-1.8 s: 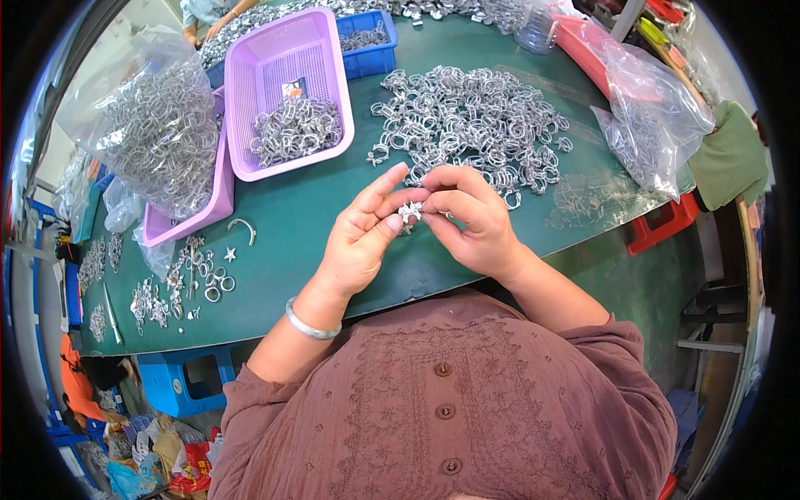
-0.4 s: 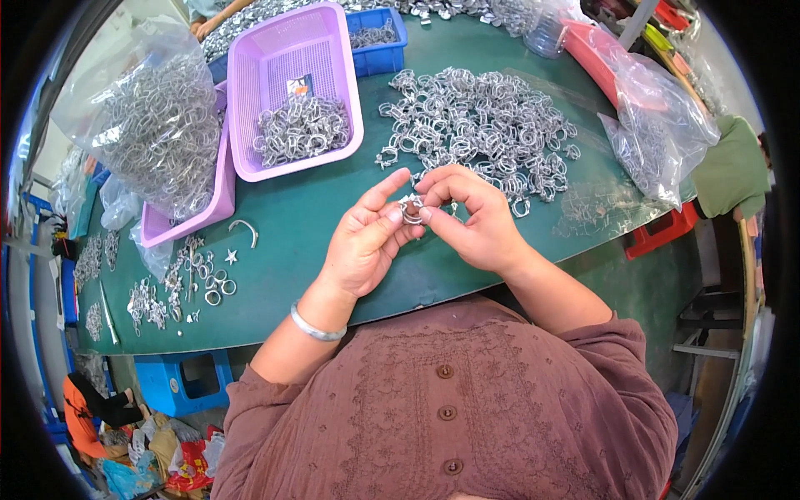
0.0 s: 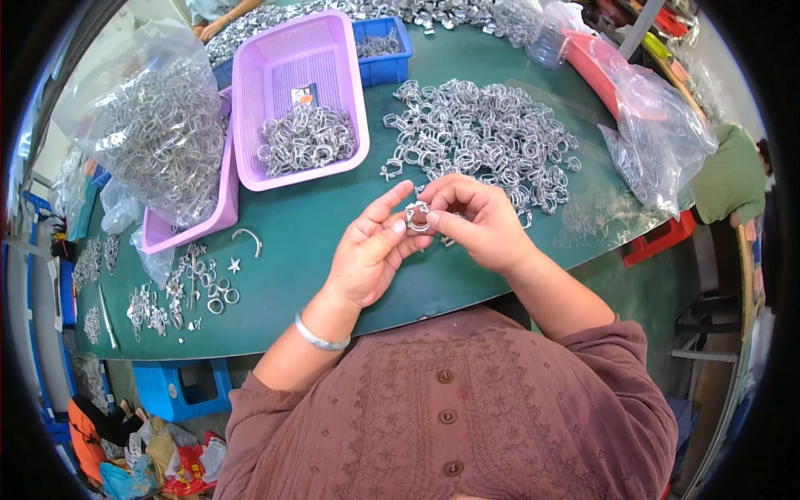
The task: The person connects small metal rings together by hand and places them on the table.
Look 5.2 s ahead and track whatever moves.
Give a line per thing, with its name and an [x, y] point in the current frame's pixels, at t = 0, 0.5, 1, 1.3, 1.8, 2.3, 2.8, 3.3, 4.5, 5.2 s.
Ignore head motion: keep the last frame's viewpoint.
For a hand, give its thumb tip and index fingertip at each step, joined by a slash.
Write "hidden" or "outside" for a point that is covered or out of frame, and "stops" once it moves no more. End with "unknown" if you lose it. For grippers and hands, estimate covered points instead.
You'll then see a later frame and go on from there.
silver ring with star ornament: [391, 169] [391, 169] [391, 169] [391, 169] [391, 169] [396, 172] [405, 204] [419, 216] stops
left hand: [400, 218]/[408, 184] [406, 221]/[414, 190] [410, 222]/[416, 191] [413, 224]/[410, 193] [405, 223]/[407, 202] [409, 220]/[413, 202] [403, 214]/[404, 195] [409, 225]/[410, 206] stops
right hand: [432, 218]/[435, 219] [431, 210]/[429, 210] [427, 213]/[427, 200] [420, 110]/[417, 98] [407, 117]/[404, 105] [409, 166]/[398, 159] [419, 207]/[413, 198] [427, 218]/[421, 207] [423, 224]/[416, 224] [424, 219]/[421, 224]

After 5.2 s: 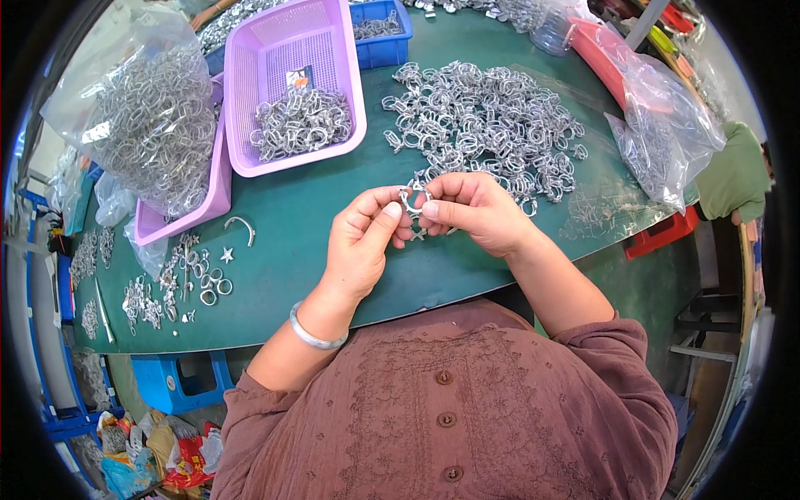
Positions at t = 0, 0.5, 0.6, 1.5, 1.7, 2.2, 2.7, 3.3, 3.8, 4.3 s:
left hand: [394, 205]/[407, 193] [394, 206]/[408, 195] [394, 205]/[409, 194] [408, 214]/[411, 188] [419, 226]/[409, 185] [412, 220]/[406, 180] [409, 219]/[409, 181] [408, 214]/[410, 181] [407, 212]/[410, 184] [411, 220]/[412, 187]
right hand: [424, 205]/[421, 211] [426, 205]/[420, 210] [428, 204]/[422, 209] [428, 210]/[424, 200] [430, 208]/[424, 196] [431, 210]/[428, 192] [435, 209]/[434, 172] [433, 208]/[433, 173] [431, 211]/[430, 189] [429, 208]/[427, 191]

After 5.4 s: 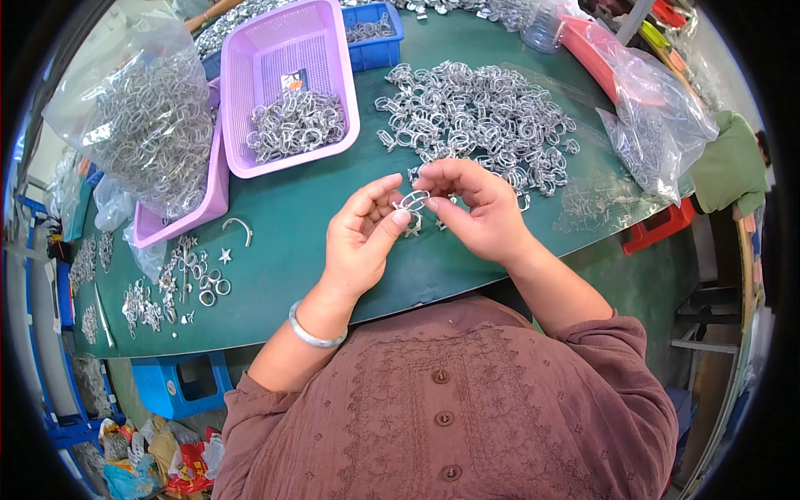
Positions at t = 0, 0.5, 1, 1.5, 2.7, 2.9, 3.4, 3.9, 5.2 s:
silver ring with star ornament: [412, 225] [412, 225] [412, 225] [418, 197] stops
left hand: [405, 217]/[399, 177] [406, 220]/[395, 176] [284, 112]/[272, 87] [422, 214]/[415, 189] [407, 215]/[408, 160] [408, 215]/[409, 159] [405, 210]/[405, 163] [409, 208]/[412, 193] [393, 190]/[408, 197]
right hand: [435, 200]/[426, 171] [438, 200]/[431, 167] [423, 237]/[413, 214] [427, 210]/[430, 197] stops

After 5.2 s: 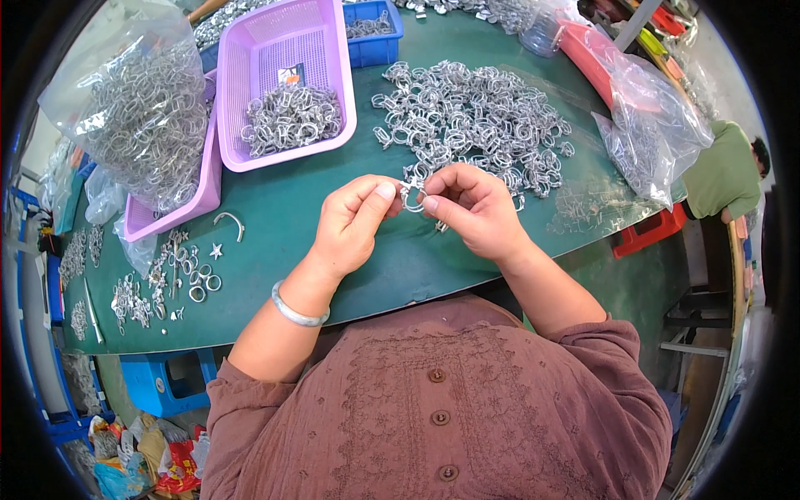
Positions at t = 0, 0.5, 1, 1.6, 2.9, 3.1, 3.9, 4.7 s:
silver ring with star ornament: [414, 196] [411, 198] [407, 198] [412, 192] [409, 188] [406, 187] [266, 78] hidden
left hand: [388, 187]/[403, 194] [398, 193]/[404, 197] [409, 207]/[409, 189] [403, 209]/[408, 171] [401, 202]/[405, 173] [396, 194]/[407, 175] [267, 90]/[249, 80] [426, 226]/[429, 197]
right hand: [427, 204]/[429, 195] [427, 204]/[426, 195] [431, 208]/[427, 198] [430, 206]/[434, 168] [434, 201]/[436, 168] unknown

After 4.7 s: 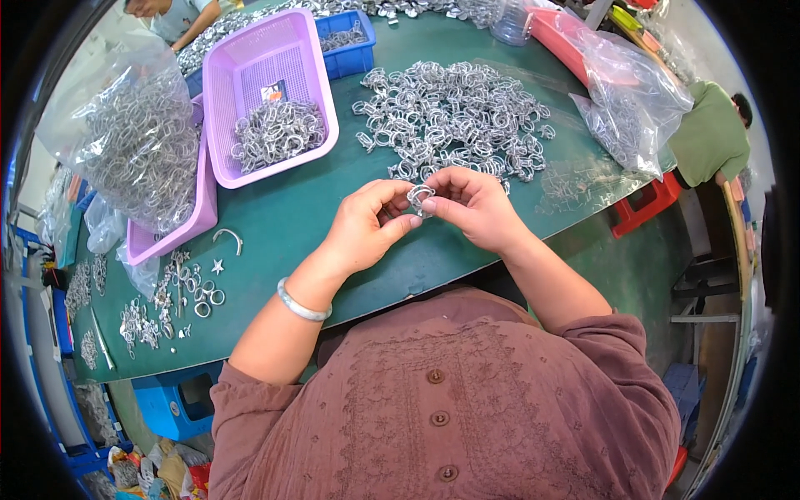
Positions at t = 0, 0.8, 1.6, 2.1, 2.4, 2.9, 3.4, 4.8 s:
silver double-band ring: [421, 200] [429, 209] [643, 104] [639, 92] [632, 89] [659, 40] [651, 55] hidden
silver ring with star ornament: [400, 171] [395, 201] [387, 195] [386, 200] [386, 200] [382, 197] [386, 194] [399, 191]
left hand: [416, 222]/[415, 194] [395, 211]/[396, 188] [387, 202]/[383, 187] [384, 206]/[383, 188] [385, 208]/[384, 188] [380, 204]/[382, 183] [385, 203]/[385, 180] [405, 209]/[389, 151]
right hand: [426, 203]/[422, 192] [433, 204]/[422, 186] [636, 108]/[631, 97] [630, 99]/[625, 88] [623, 95]/[616, 79] [655, 37]/[651, 27] [651, 56]/[645, 48] [411, 193]/[407, 188]

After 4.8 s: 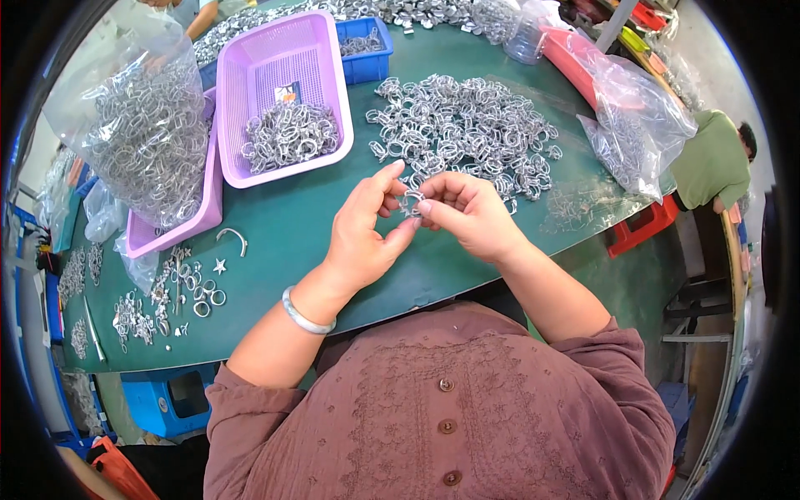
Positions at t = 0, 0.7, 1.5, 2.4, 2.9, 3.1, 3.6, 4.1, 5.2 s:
left hand: [413, 222]/[403, 164] [407, 215]/[410, 195] [411, 215]/[400, 180] [404, 223]/[404, 171] [421, 231]/[410, 204] [417, 226]/[412, 201] [414, 225]/[412, 196] [409, 223]/[406, 194] [397, 201]/[410, 200]
right hand: [422, 207]/[417, 201] [434, 196]/[423, 197] [418, 219]/[416, 189] [425, 220]/[422, 203] [427, 222]/[426, 205] [429, 223]/[429, 202] [431, 223]/[433, 184] [434, 220]/[434, 183] [437, 215]/[433, 190]

